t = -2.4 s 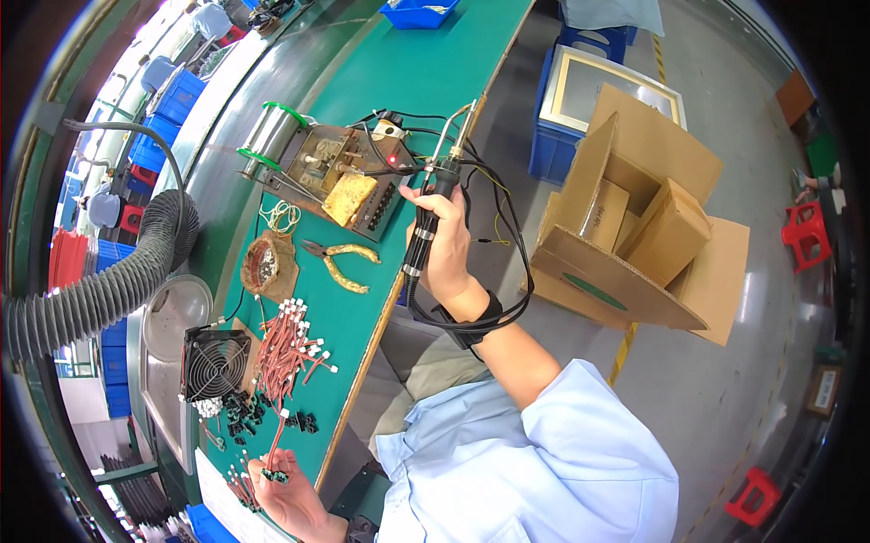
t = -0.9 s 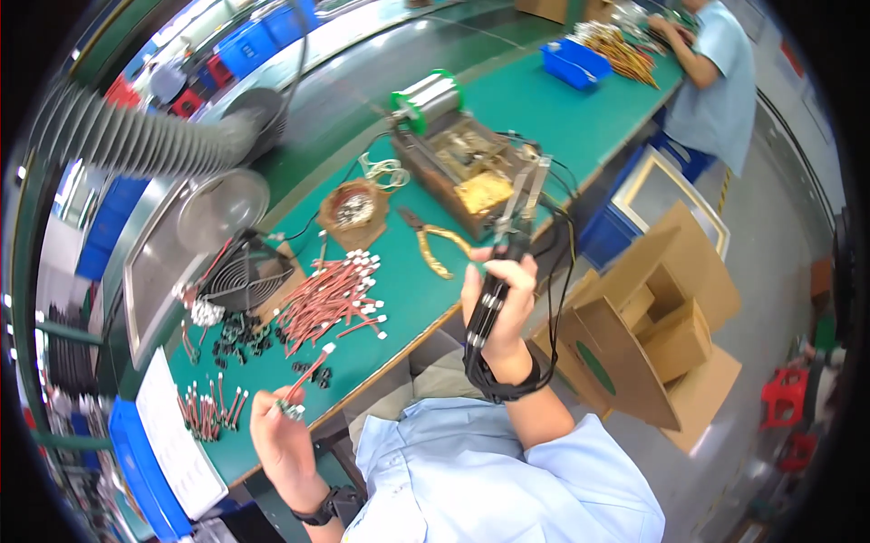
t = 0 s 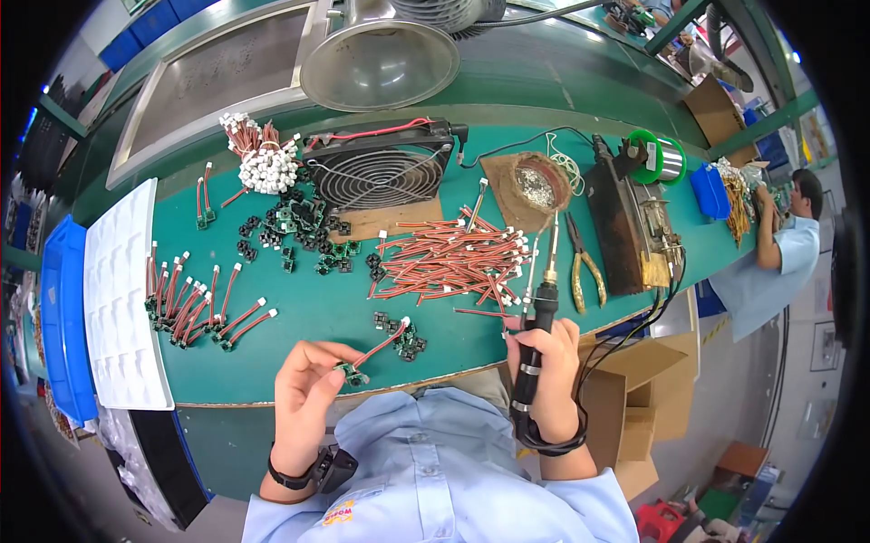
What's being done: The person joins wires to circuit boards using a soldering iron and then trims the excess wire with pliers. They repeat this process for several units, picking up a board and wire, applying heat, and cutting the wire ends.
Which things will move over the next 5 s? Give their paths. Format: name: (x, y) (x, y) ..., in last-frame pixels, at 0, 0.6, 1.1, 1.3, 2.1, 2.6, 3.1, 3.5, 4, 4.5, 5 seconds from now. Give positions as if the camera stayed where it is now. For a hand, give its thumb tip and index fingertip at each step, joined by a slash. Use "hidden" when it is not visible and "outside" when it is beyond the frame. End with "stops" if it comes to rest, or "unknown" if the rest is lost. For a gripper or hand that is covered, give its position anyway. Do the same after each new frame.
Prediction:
black soldering iron: (541, 326) (518, 281) (584, 261) (564, 284) (503, 314) (483, 327) (478, 330) stops
small green circuit board with wire: (352, 373) (340, 358) (359, 337) (406, 331) (419, 354) (410, 367) stops
red wire with white connector: (487, 314) hidden hidden hidden (459, 379) (428, 391) (442, 392) (445, 392) (460, 393) (471, 389) (472, 390)
left hand: (334, 371)/(331, 366) (327, 359)/(327, 352) (353, 345)/(350, 320) (398, 341)/(399, 309) (402, 353)/(429, 331) (396, 374)/(410, 345) (394, 359)/(417, 337) (387, 360)/(412, 335) (378, 361)/(406, 337) (378, 366)/(407, 341) (385, 363)/(411, 347)
right hand: (510, 340)/(524, 332) (500, 291)/(510, 278) (530, 280)/(580, 256) (504, 331)/(556, 296) (455, 385)/(496, 340) (437, 397)/(473, 355) (433, 399)/(474, 355) (433, 399)/(474, 355) (435, 399)/(472, 352) (441, 399)/(471, 348) (443, 396)/(470, 348)

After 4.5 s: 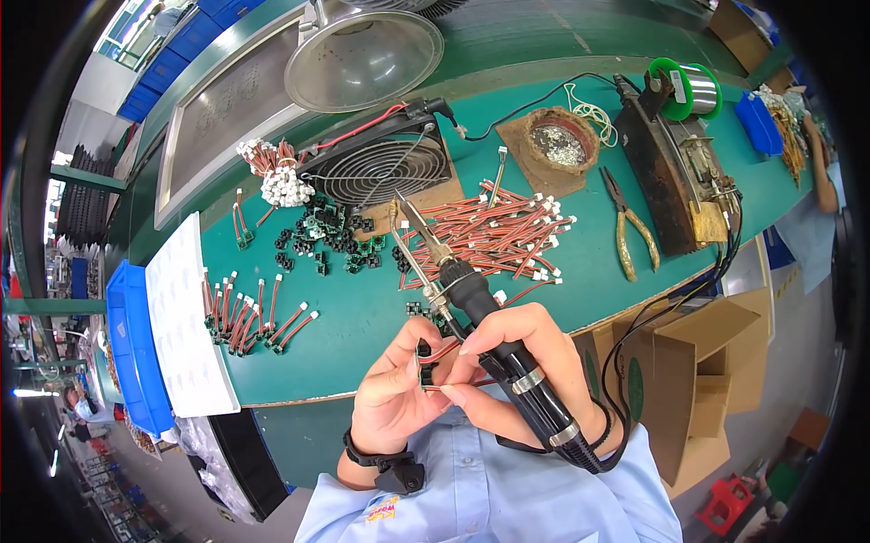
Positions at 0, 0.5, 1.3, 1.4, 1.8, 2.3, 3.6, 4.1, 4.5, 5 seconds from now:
black soldering iron: (487, 319) (484, 319) (483, 316) (484, 316) (483, 318) (485, 321) (487, 317) (495, 314) (526, 294) (589, 328)
small green circuit board with wire: (426, 365) (427, 364) (428, 361) (429, 361) (428, 363) (427, 363) (430, 366) (434, 366) (443, 353) (400, 300)
red wire with white connector: (481, 383) (482, 383) (479, 382) (480, 382) (481, 382) (481, 385) (487, 382) (452, 388) (495, 358) (437, 278)
left hand: (390, 362)/(422, 333) (399, 357)/(429, 338) (411, 353)/(436, 333) (411, 353)/(436, 333) (413, 353)/(437, 333) (406, 359)/(428, 335) (408, 365)/(430, 340) (412, 362)/(442, 354) (428, 343)/(437, 343) (397, 307)/(398, 299)
right hand: (454, 392)/(474, 340) (456, 390)/(472, 341) (455, 390)/(470, 338) (455, 390)/(470, 339) (451, 390)/(470, 338) (451, 390)/(469, 342) (454, 391)/(474, 337) (468, 389)/(485, 335) (479, 367)/(504, 309) (562, 391)/(607, 314)

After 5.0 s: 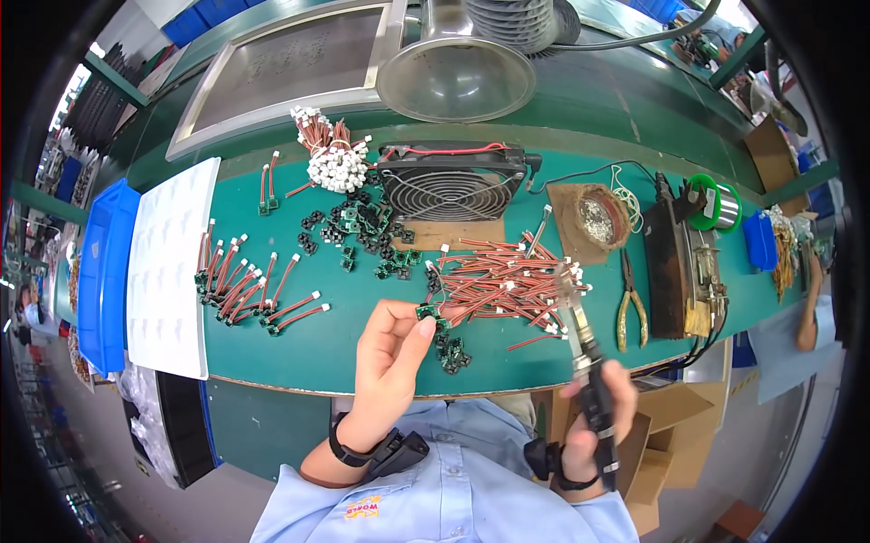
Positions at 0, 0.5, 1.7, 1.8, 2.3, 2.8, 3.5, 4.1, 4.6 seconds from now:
black soldering iron: (594, 380) (524, 414) (528, 417) (528, 416) (529, 415) (528, 418) (610, 385) (558, 341) (555, 340)
small green circuit board with wire: (432, 318) (442, 317) (445, 319) (445, 319) (446, 321) (443, 322) (425, 341) (286, 313) (288, 312)
red wire with white connector: (473, 307) (476, 307) (485, 305) (485, 304) (486, 307) (484, 307) (494, 348) (331, 308) (334, 300)
red wire with white connector: (534, 341) (534, 341) (534, 341) (534, 341) (534, 341) (534, 341) (534, 341) (534, 341) (515, 352)
left hand: (429, 324)/(429, 316) (441, 323)/(431, 322) (445, 328)/(435, 328) (444, 329)/(437, 328) (447, 331)/(436, 332) (438, 332)/(434, 328) (414, 337)/(418, 340) (291, 316)/(288, 315) (407, 366)/(395, 346)
right hand: (561, 429)/(609, 371) (504, 440)/(528, 406) (509, 441)/(530, 407) (509, 441)/(531, 407) (509, 446)/(535, 406) (508, 446)/(531, 414) (582, 426)/(614, 387) (539, 364)/(540, 353) (512, 367)/(523, 352)

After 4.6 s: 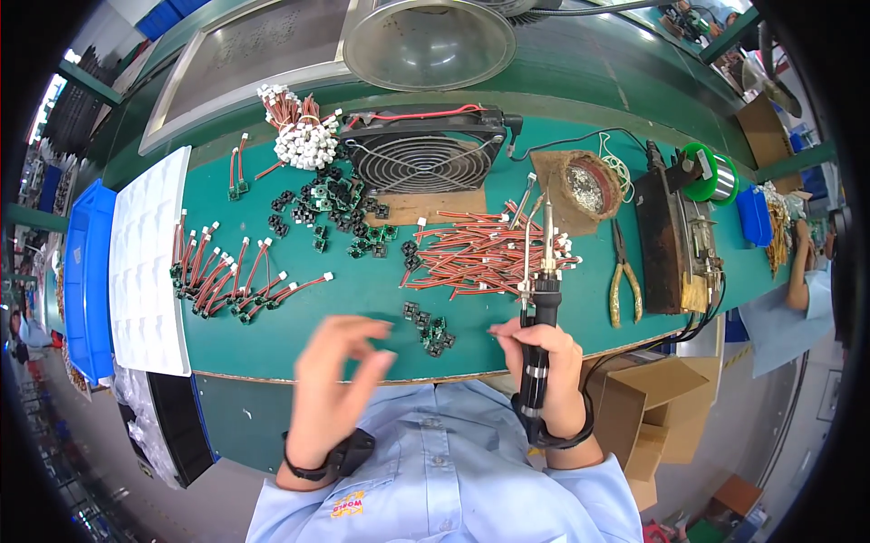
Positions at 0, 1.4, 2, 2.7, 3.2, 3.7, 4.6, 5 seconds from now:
black soldering iron: (542, 319) (537, 348) (542, 339) (528, 354) (531, 350) (540, 344) stops
red wire with white connector: (500, 333) (492, 379) (503, 371) (508, 392) (522, 392) (519, 388) (528, 387) (534, 388)
left hand: (384, 353)/(370, 332) (459, 387)/(464, 376) (450, 391)/(455, 382) (460, 403)/(468, 395) (466, 410)/(471, 400) (462, 406)/(468, 396) (463, 406)/(469, 396) (468, 401)/(472, 391)
right hand: (498, 349)/(508, 333) (488, 385)/(520, 363) (495, 384)/(526, 357) (488, 397)/(514, 368) (488, 402)/(518, 368) (493, 391)/(526, 359) stops

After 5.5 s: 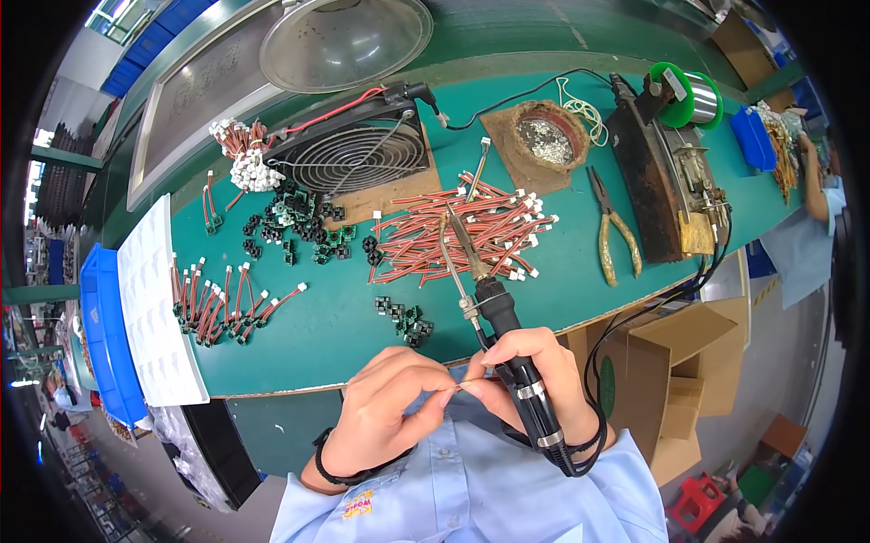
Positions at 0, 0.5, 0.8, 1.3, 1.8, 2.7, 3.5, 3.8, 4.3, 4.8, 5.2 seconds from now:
black soldering iron: (507, 329) (511, 325) (503, 339) (532, 314) (540, 310) (487, 307) (403, 307) (385, 291) (500, 296) (498, 287) (497, 278)
red wire with white connector: (462, 386) (463, 385) (464, 390) (479, 355) (496, 349) (441, 343) (361, 353) (350, 357) (440, 363) (442, 356) (443, 348)
small green circuit board: (385, 307) (385, 307) (385, 307) (383, 304) (375, 332) (342, 374) (327, 361) (341, 361) (425, 359) (428, 352) (430, 343)
left hand: (443, 393)/(445, 385) (450, 399)/(448, 388) (449, 396)/(448, 389) (378, 316)/(380, 298) (375, 335)/(377, 323) (346, 375)/(340, 350) (323, 359)/(339, 343) (329, 348)/(352, 335) (410, 350)/(441, 335) (411, 345)/(441, 328) (414, 338)/(441, 322)
right hand: (466, 388)/(494, 353) (470, 387)/(494, 349) (476, 389)/(485, 366) (486, 356)/(512, 333) (496, 350)/(524, 323) (451, 339)/(467, 323) (369, 357)/(387, 330) (353, 363)/(374, 320) (443, 367)/(479, 330) (445, 361)/(478, 320) (447, 356)/(481, 313)

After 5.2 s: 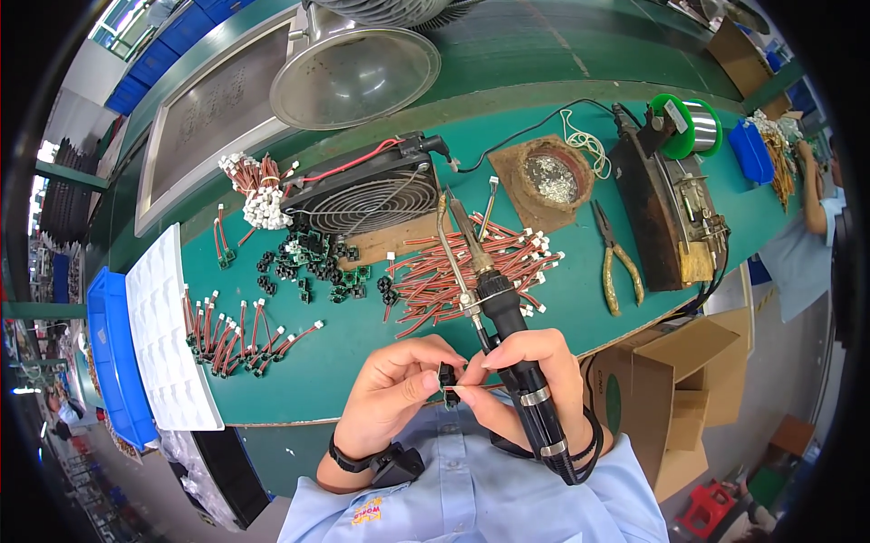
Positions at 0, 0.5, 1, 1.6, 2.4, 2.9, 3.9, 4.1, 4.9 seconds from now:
black soldering iron: (508, 323) (502, 326) (499, 327) (493, 332) (525, 372) (507, 394) stops
red wire with white connector: (459, 388) (455, 388) (457, 389) (467, 390) (432, 295) (433, 293) stops
small green circuit board: (447, 384) (445, 385) (445, 385) (445, 395) (404, 327) stops
left hand: (432, 378)/(456, 362) (431, 380)/(450, 363) (430, 384)/(447, 367) (431, 391)/(439, 377) (397, 329)/(391, 330) (400, 326)/(392, 325) (405, 327)/(397, 326) stops
right hand: (463, 393)/(495, 356) (459, 393)/(490, 356) (458, 393)/(486, 355) (459, 399)/(482, 357) (500, 417)/(534, 355) (496, 430)/(505, 389) stops

